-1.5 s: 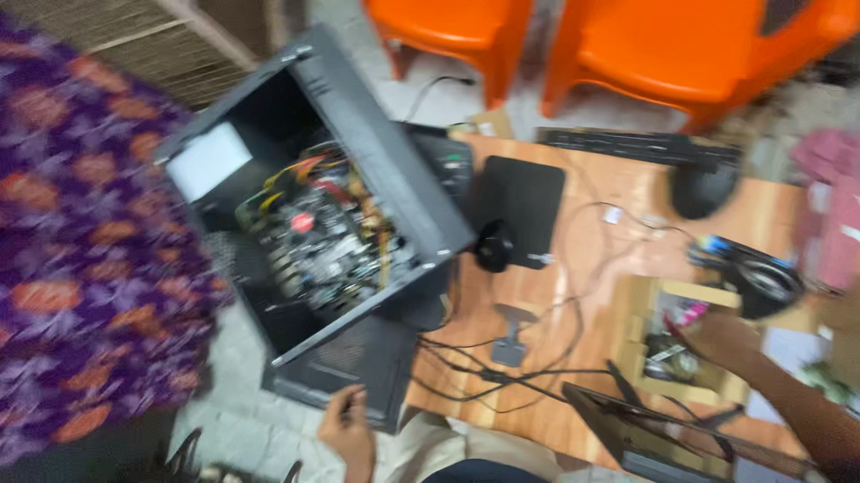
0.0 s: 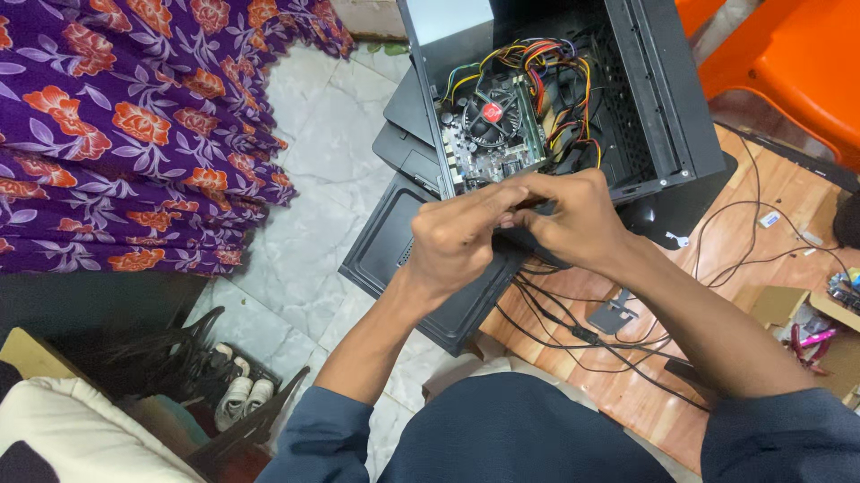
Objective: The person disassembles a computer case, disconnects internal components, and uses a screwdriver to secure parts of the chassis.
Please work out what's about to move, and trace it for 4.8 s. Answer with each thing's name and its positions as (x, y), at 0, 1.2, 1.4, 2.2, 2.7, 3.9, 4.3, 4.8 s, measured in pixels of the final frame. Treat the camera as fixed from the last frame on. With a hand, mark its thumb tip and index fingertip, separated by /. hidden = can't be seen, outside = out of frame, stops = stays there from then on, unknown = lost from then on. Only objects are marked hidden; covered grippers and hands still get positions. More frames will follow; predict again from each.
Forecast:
yellow-handled screwdriver: hidden hidden hidden hidden (440, 273) hidden (484, 282) (480, 290)
left hand: (490, 211)/(516, 187) (517, 215)/(501, 217) (547, 215)/(494, 225) (508, 207)/(494, 205) (504, 220)/(489, 210) (449, 265)/(432, 278) (474, 286)/(477, 271) (494, 225)/(505, 220)
right hand: (518, 215)/(505, 188) (523, 223)/(514, 214) (520, 226)/(511, 204) (534, 222)/(528, 214) (512, 232)/(523, 215) (521, 224)/(514, 204) (521, 228)/(516, 207) (516, 222)/(514, 203)

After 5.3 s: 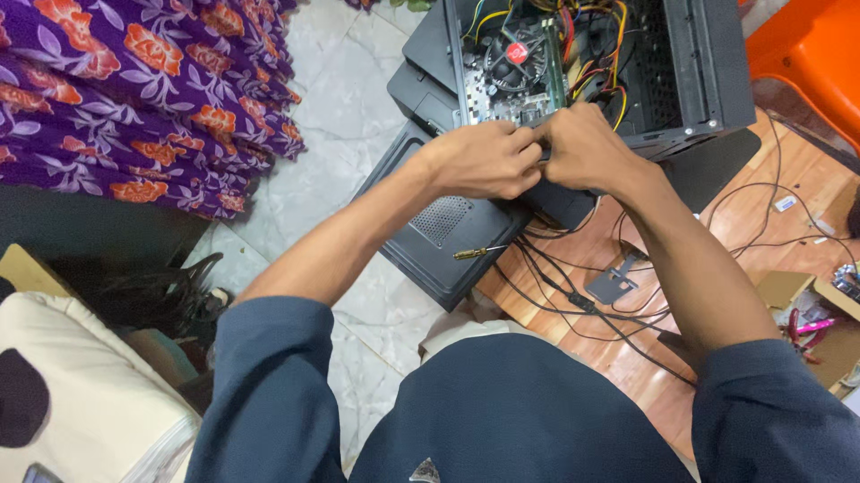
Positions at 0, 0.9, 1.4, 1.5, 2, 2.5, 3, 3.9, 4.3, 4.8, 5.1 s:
left hand: (515, 175)/(511, 167) (510, 169)/(505, 154) (506, 170)/(525, 160) (512, 169)/(528, 159) (502, 172)/(498, 159) (528, 167)/(541, 155) (526, 163)/(532, 156) (498, 185)/(499, 176) (500, 193)/(497, 189) (488, 199)/(482, 200) (489, 191)/(482, 191)
right hand: (552, 160)/(528, 144) (541, 167)/(532, 151) (543, 171)/(527, 148) (541, 172)/(526, 148) (543, 172)/(524, 148) (551, 177)/(540, 151) (554, 161)/(538, 141) (529, 162)/(526, 135) (517, 182)/(520, 160) (513, 185)/(505, 159) (517, 188)/(515, 167)

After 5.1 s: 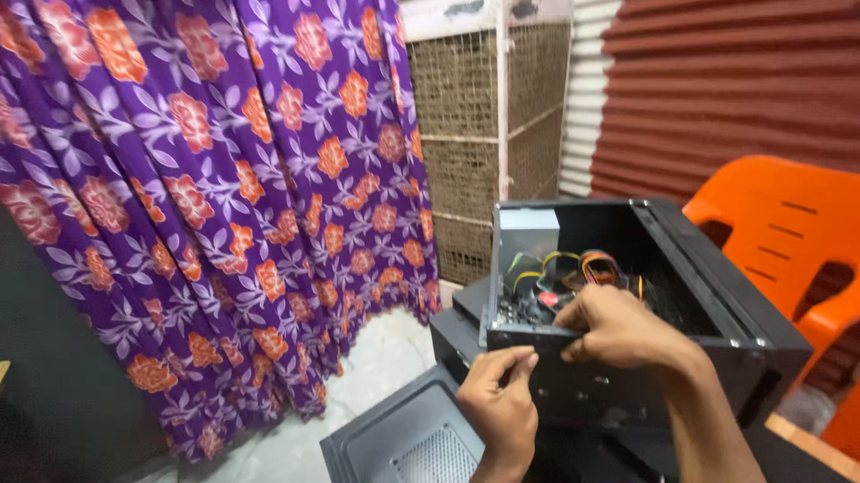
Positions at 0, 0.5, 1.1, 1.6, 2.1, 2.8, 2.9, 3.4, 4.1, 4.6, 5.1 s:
left hand: (532, 354)/(525, 348) (523, 359)/(518, 354) (578, 358)/(574, 357) (581, 357)/(583, 356) (596, 357)/(598, 356) (600, 354)/(600, 354) (593, 352)/(595, 354) (531, 314)/(532, 303) (547, 303)/(545, 305) (549, 309)/(549, 311) (554, 310)/(553, 313)
right hand: (561, 361)/(560, 344) (557, 307)/(553, 331) (568, 260)/(554, 324) (554, 275)/(542, 322) (557, 276)/(541, 321) (556, 278)/(546, 321) (553, 284)/(548, 324) (558, 314)/(547, 326) (572, 320)/(608, 344) (584, 341)/(612, 363) (583, 335)/(605, 360)

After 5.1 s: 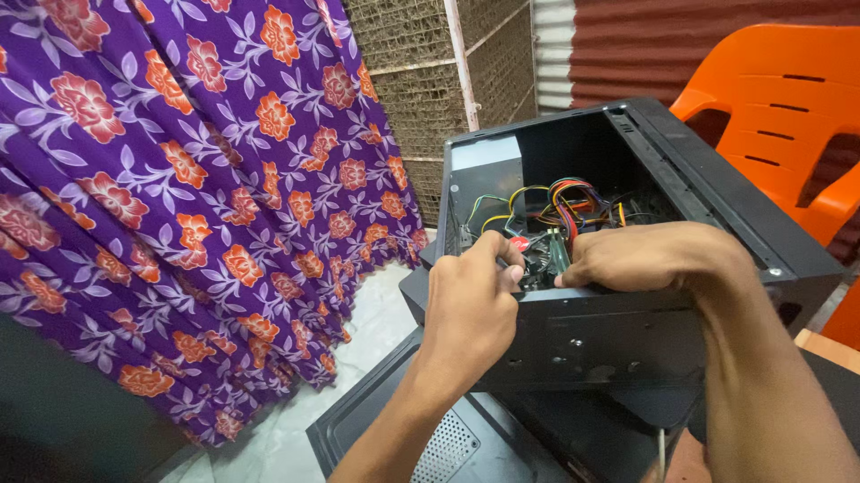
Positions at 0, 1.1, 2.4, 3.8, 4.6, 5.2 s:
left hand: (513, 264)/(513, 267) (515, 269)/(512, 267) (560, 311)/(562, 310) (553, 313)/(558, 307) (554, 313)/(546, 319) (478, 467)/(477, 455)
right hand: (556, 281)/(584, 303) (552, 287)/(583, 309) (552, 289)/(587, 298) (553, 291)/(584, 302) (570, 322)/(589, 303) (583, 298)/(597, 275)

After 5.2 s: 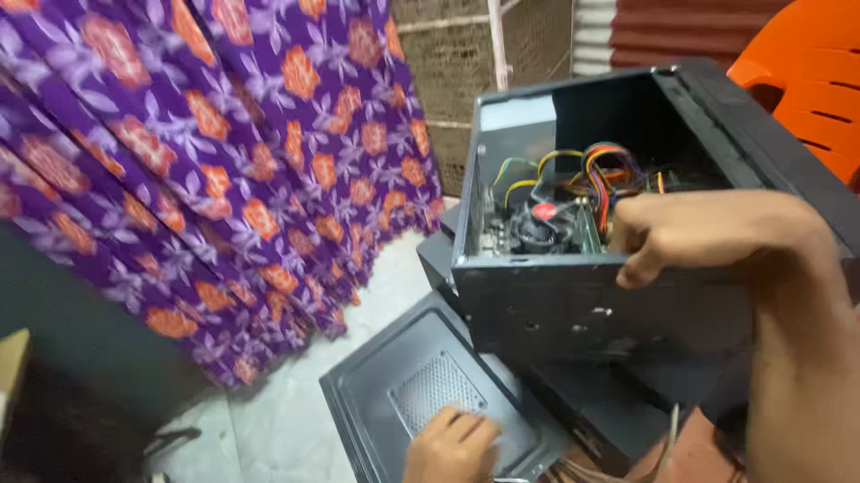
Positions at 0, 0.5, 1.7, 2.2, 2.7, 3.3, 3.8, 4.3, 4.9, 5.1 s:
yellow-handled screwdriver: (508, 479) hidden (603, 326) (623, 323) (611, 327) (603, 326) (585, 332) (609, 371) (600, 370) (595, 350)
right hand: (619, 287)/(635, 266) (621, 284)/(630, 265) (626, 289)/(637, 277) (624, 290)/(632, 280) (621, 295)/(626, 276) (635, 295)/(630, 277) (622, 304)/(629, 285) (618, 315)/(609, 289) (620, 314)/(611, 293) (618, 323)/(607, 297)

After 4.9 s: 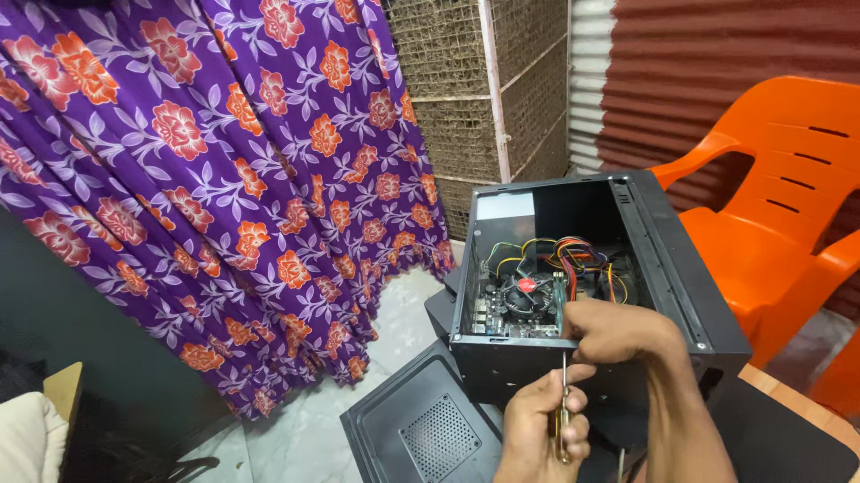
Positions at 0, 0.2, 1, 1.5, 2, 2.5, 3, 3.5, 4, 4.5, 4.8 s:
yellow-handled screwdriver: (563, 409) (561, 392) (566, 367) (574, 418) (579, 383) (592, 398) (583, 386) (597, 413) (599, 402) (588, 387) (593, 406)
left hand: (555, 374)/(582, 376) (565, 377)/(577, 377) (569, 381)/(561, 376) (584, 399)/(597, 404) (590, 400)/(581, 402) (580, 386)/(602, 381) (581, 392)/(582, 389) (583, 393)/(597, 383) (596, 388)/(600, 387) (589, 393)/(582, 390) (587, 391)/(602, 388)
right hand: (584, 362)/(578, 343) (582, 369)/(575, 346) (587, 357)/(586, 341) (593, 370)/(593, 360) (602, 370)/(592, 359) (609, 366)/(573, 359) (609, 368)/(562, 356) (604, 372)/(563, 361) (615, 370)/(568, 360) (619, 372)/(566, 358) (609, 372)/(565, 362)

